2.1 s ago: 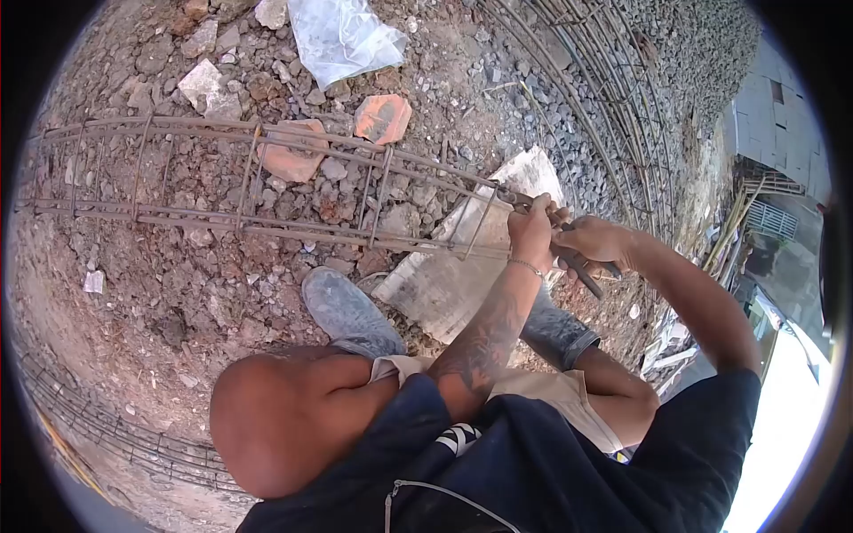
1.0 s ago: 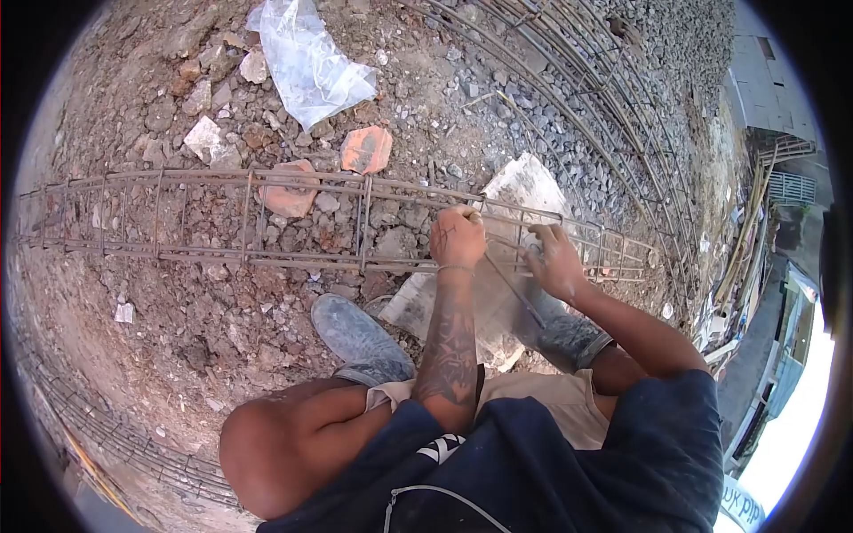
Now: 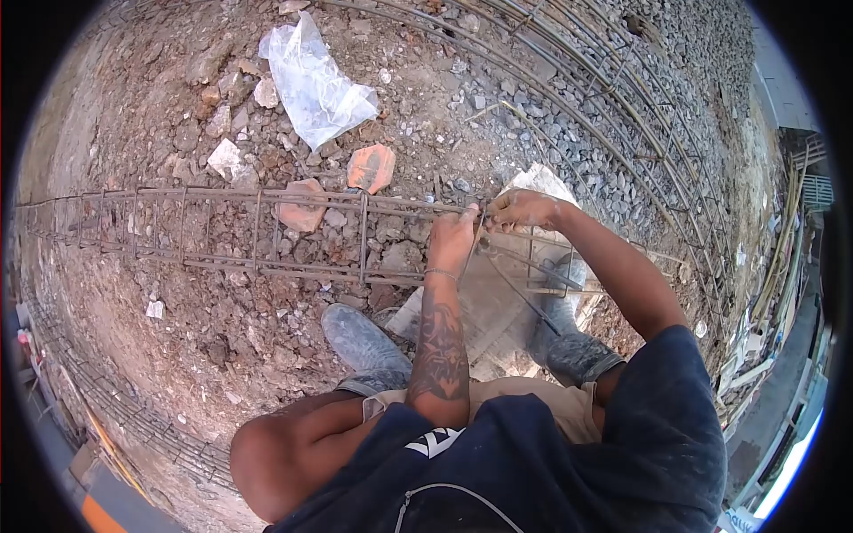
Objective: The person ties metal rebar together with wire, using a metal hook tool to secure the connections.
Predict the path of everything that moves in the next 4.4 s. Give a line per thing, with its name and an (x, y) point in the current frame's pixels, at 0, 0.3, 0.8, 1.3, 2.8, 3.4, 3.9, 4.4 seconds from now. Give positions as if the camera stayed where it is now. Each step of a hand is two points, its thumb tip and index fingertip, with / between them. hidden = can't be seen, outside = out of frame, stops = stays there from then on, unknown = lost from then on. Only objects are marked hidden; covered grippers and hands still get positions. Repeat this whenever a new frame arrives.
long rectangular rebar cage: (313, 235) (313, 235) (312, 234) (311, 235) (290, 226) (277, 231) stops
left hand: (472, 206)/(473, 231) (468, 203)/(469, 222) (467, 205)/(475, 213) (468, 206)/(476, 217) (471, 198)/(478, 211) (468, 212)/(470, 222) (469, 228)/(470, 236) (464, 219)/(464, 227)
right hand: (491, 223)/(485, 226) (489, 226)/(489, 211) (487, 200)/(485, 219) (490, 216)/(492, 217) (496, 205)/(501, 200) (484, 247)/(488, 238) (478, 202)/(480, 193) (472, 201)/(472, 191)

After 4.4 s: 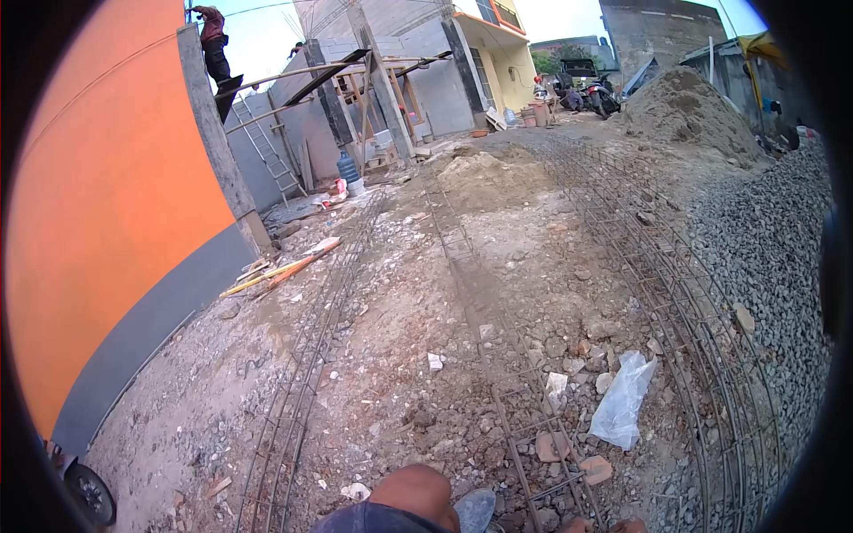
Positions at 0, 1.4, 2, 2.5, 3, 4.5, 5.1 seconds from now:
metal tying pincers: outside outside hidden hidden hidden (617, 461) (611, 449)
long rectangular rebar cage: (537, 437) (520, 449) (543, 482) (523, 404) stops
left hand: (598, 529)/outside (596, 512)/(591, 518) outside outside outside (604, 442)/(633, 452) (607, 453)/(624, 443)
right hand: outside/(611, 532) (595, 516)/(600, 513) outside outside (683, 521)/(689, 517) (622, 455)/(630, 454) (628, 432)/(637, 424)

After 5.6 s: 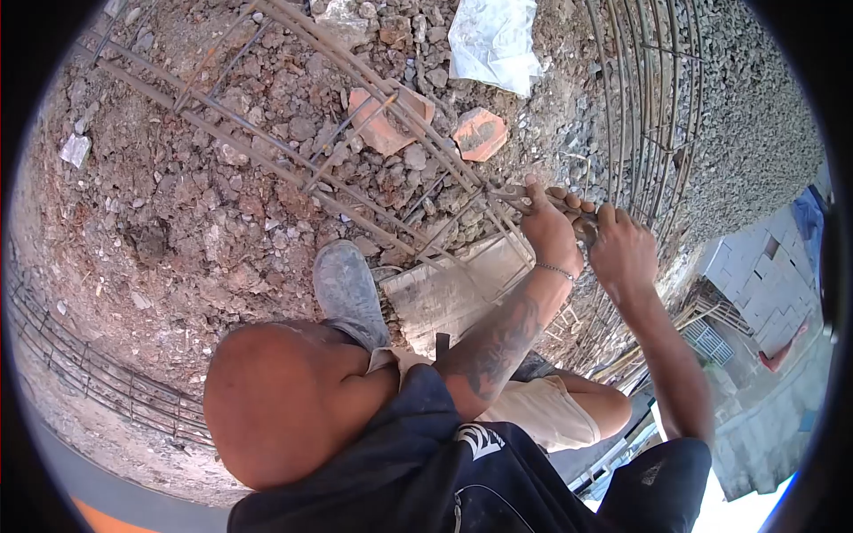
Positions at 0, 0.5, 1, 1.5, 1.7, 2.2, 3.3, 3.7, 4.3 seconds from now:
metal tying pincers: (553, 211) (507, 250) (529, 260) (514, 254) (510, 277) (508, 272) (495, 262) (494, 239) (497, 240)
long rectangular rebar cage: (300, 107) (300, 107) (300, 107) (300, 107) (300, 107) (300, 93) (297, 96) (303, 93) (294, 84)
left hand: (527, 178)/(561, 195) (510, 211)/(514, 252) (499, 225)/(538, 243) (532, 238)/(497, 237) (521, 262)/(517, 260) (521, 265)/(520, 266) (505, 258)/(492, 250) (506, 243)/(486, 227) (509, 248)/(486, 227)
right hand: (602, 232)/(608, 226) (498, 278)/(513, 283) (547, 296)/(559, 285) (538, 321)/(541, 303) (531, 216)/(530, 198) (491, 173)/(470, 166) (487, 164)/(468, 173) (521, 193)/(504, 187) (492, 174)/(474, 168)

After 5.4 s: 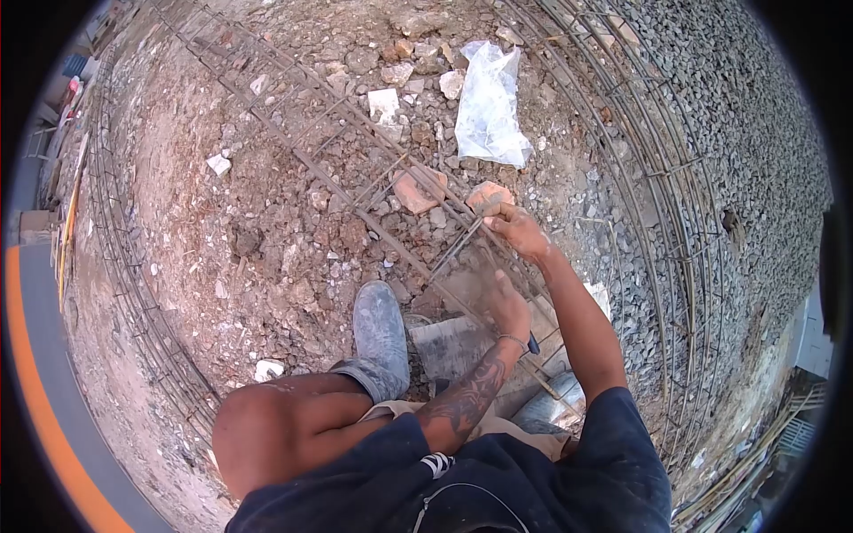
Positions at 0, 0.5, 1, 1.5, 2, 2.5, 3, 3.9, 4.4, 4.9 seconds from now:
metal tying pincers: (504, 290) (507, 288) (485, 245) (434, 214) (425, 207) (420, 199) (432, 186) (416, 115) (430, 123) (422, 157)
left hand: (495, 271)/(504, 276) (511, 278)/(521, 288) (508, 246)/(498, 250) (468, 218)/(455, 222) (458, 216)/(450, 219) (449, 209)/(438, 217) (457, 169)/(478, 194) (408, 105)/(448, 94) (415, 127)/(438, 118) (416, 132)/(432, 147)
right hand: (484, 220)/(482, 221) (466, 209)/(469, 204) (488, 197)/(494, 202) (473, 232)/(475, 227) (464, 219)/(458, 205) (481, 195)/(489, 197) (467, 203)/(474, 190) (440, 87)/(437, 86) (486, 97)/(490, 85) (443, 171)/(468, 182)

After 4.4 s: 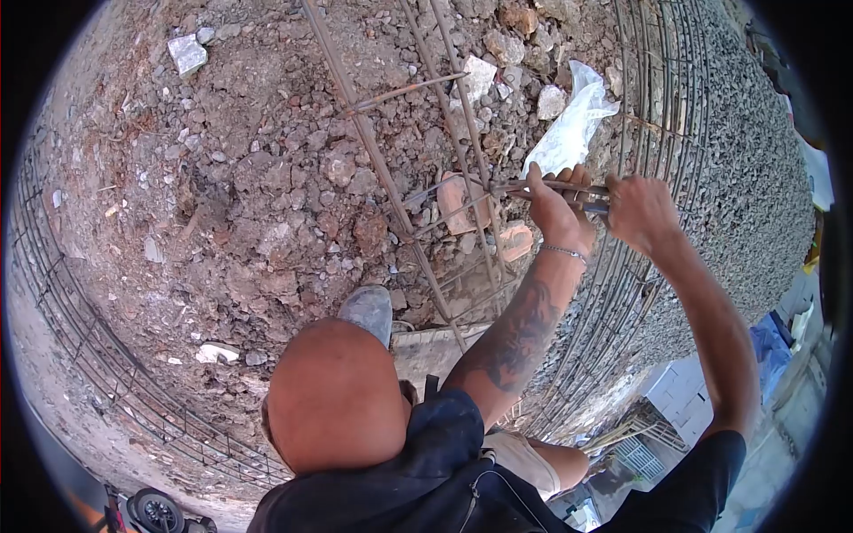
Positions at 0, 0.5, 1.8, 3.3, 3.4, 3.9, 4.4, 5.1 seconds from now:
metal tying pincers: (553, 195) (545, 257) (557, 245) hidden hidden (488, 364) (413, 358) (413, 358)
long rectangular rebar cage: (426, 147) (426, 147) (426, 147) (455, 170) (458, 175) (573, 421) (554, 351) (406, 140)
left hand: (523, 168)/(552, 177) (535, 192)/(541, 224) (544, 203)/(545, 217) (491, 216)/(477, 213) (491, 227)/(473, 221) (691, 396)/(694, 384) (576, 241)/(580, 233) (506, 204)/(511, 199)
right hand: (614, 215)/(622, 201) (557, 286)/(556, 287) (552, 259)/(557, 267) (512, 294)/(516, 292) (508, 303)/(518, 290) (491, 400)/(501, 384) (498, 361)/(498, 346) (496, 197)/(476, 201)

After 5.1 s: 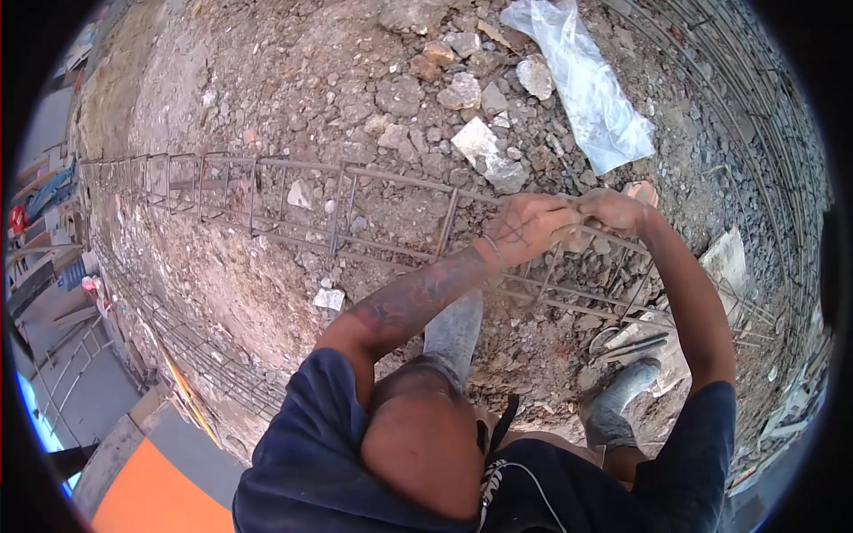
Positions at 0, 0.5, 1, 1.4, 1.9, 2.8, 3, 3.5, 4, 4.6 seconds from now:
metal tying pincers: (630, 348) (630, 348) (630, 348) (630, 348) (633, 351) (550, 397) (544, 376) (539, 367) (530, 357) (543, 360)
long rectangular rebar cage: (446, 227) (446, 227) (446, 227) (446, 227) (446, 227) (446, 227) (446, 227) (447, 230) (437, 243) (448, 204)
left hand: (571, 231)/(571, 223) (567, 225)/(568, 215) (551, 197)/(544, 195) (503, 55)/(471, 34) (533, 327)/(532, 293) (557, 272)/(544, 256) (549, 294)/(542, 281) (424, 281)/(418, 260) (427, 286)/(417, 272) (356, 208)/(348, 202)
right hand: (575, 211)/(567, 223) (583, 224)/(586, 219) (525, 240)/(529, 233) (653, 328)/(669, 318) (622, 367)/(629, 346) (551, 400)/(554, 372) (548, 387)/(545, 360) (535, 386)/(537, 364) (534, 379)/(529, 367) (546, 384)/(538, 367)

